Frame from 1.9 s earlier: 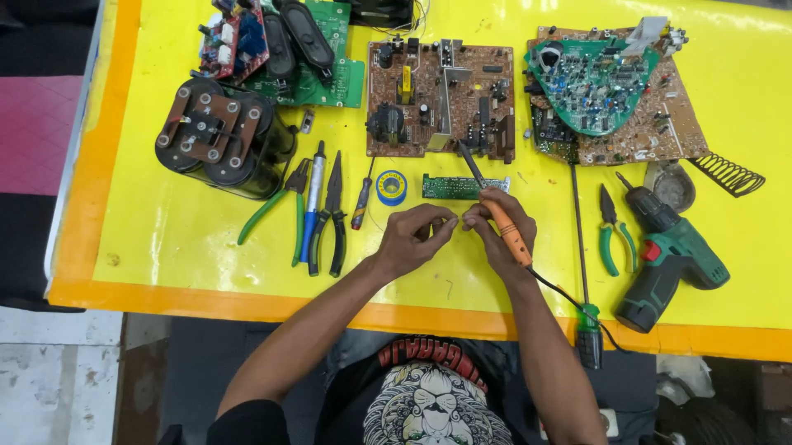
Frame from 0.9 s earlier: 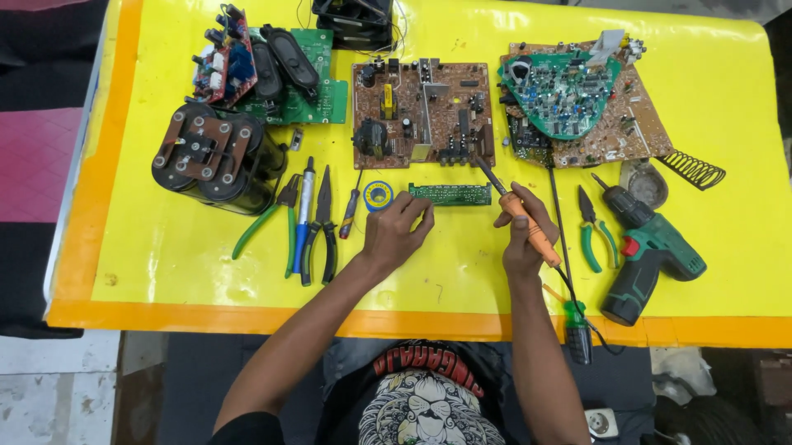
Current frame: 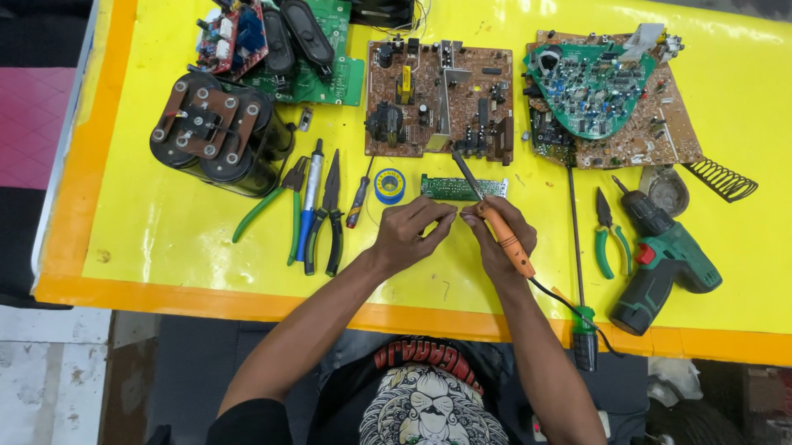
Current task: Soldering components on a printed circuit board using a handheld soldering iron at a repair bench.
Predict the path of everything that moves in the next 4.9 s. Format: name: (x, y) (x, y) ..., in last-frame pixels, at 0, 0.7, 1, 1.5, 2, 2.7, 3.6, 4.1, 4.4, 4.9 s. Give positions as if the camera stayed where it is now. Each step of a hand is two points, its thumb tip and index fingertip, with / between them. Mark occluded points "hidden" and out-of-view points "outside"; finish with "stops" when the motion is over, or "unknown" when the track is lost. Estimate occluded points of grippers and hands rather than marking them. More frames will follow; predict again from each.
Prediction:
orange-handled soldering iron: (499, 226) (501, 221) (542, 226) (536, 235) (532, 237) (529, 235) (514, 234) stops
thin solder wire: (459, 213) (459, 214) (449, 199) (444, 196) stops
left hand: (452, 212)/(456, 211) (452, 215)/(455, 212) (443, 202)/(442, 202) (434, 198)/(430, 202) stops
right hand: (468, 215)/(487, 194) (471, 211)/(490, 191) (535, 221)/(530, 192) (523, 213)/(523, 208) (526, 216)/(524, 212) (521, 215)/(523, 210) (505, 217)/(507, 213) (504, 217)/(506, 213) stops

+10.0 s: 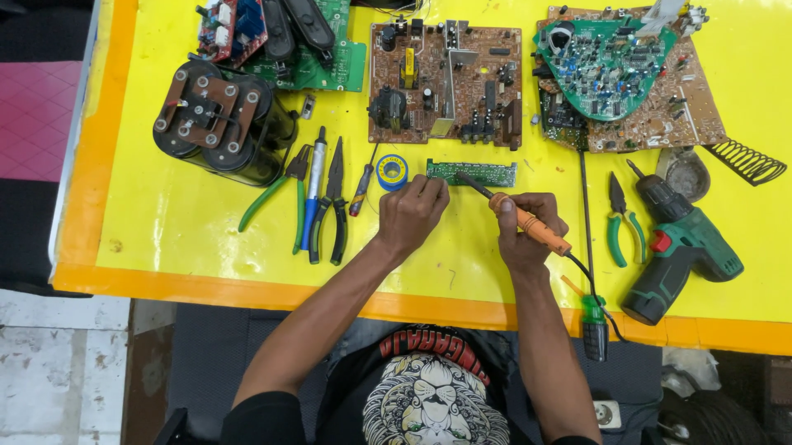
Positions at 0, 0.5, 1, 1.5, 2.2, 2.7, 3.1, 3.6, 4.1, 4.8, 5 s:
orange-handled soldering iron: (520, 216) (516, 195) (511, 195) (511, 187) (513, 188) (547, 194) (545, 214) (544, 212) (537, 212) stops
thin solder wire: (450, 179) (469, 200) (469, 188) (467, 179) (471, 179) (455, 162) (449, 164) (448, 168) stops
left hand: (442, 184)/(438, 188) (457, 202)/(461, 200) (455, 185)/(462, 183) (457, 173)/(463, 170) (459, 180)/(467, 174) (446, 163)/(447, 162) (440, 165)/(439, 163) stops
right hand: (509, 198)/(516, 198) (489, 195)/(494, 174) (482, 191)/(487, 177) (481, 178)/(486, 166) (482, 178)/(490, 167) (538, 189)/(532, 165) (538, 204)/(540, 193) (537, 199)/(542, 201) (528, 198)/(535, 201) stops

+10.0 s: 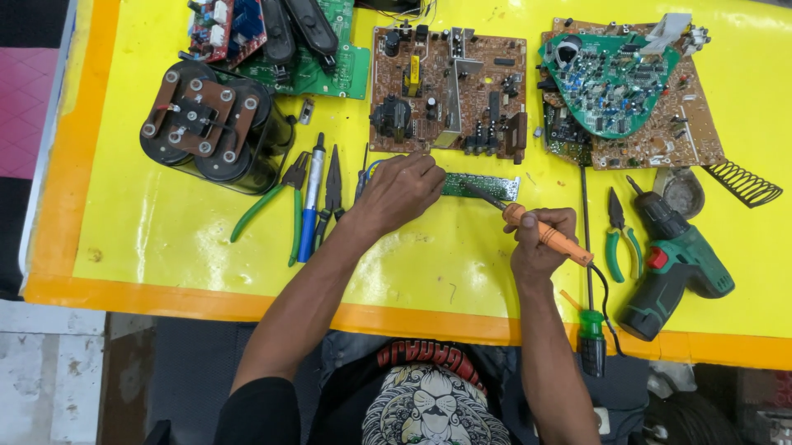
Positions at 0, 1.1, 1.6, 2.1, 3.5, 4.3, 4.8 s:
orange-handled soldering iron: (537, 229) (534, 228) (536, 229) (535, 228) (577, 233) (549, 234) (544, 234)
right hand: (529, 215)/(533, 218) (527, 216)/(533, 218) (529, 216)/(534, 219) (529, 214)/(534, 218) (577, 218)/(571, 223) (549, 215)/(552, 223) (539, 214)/(544, 221)

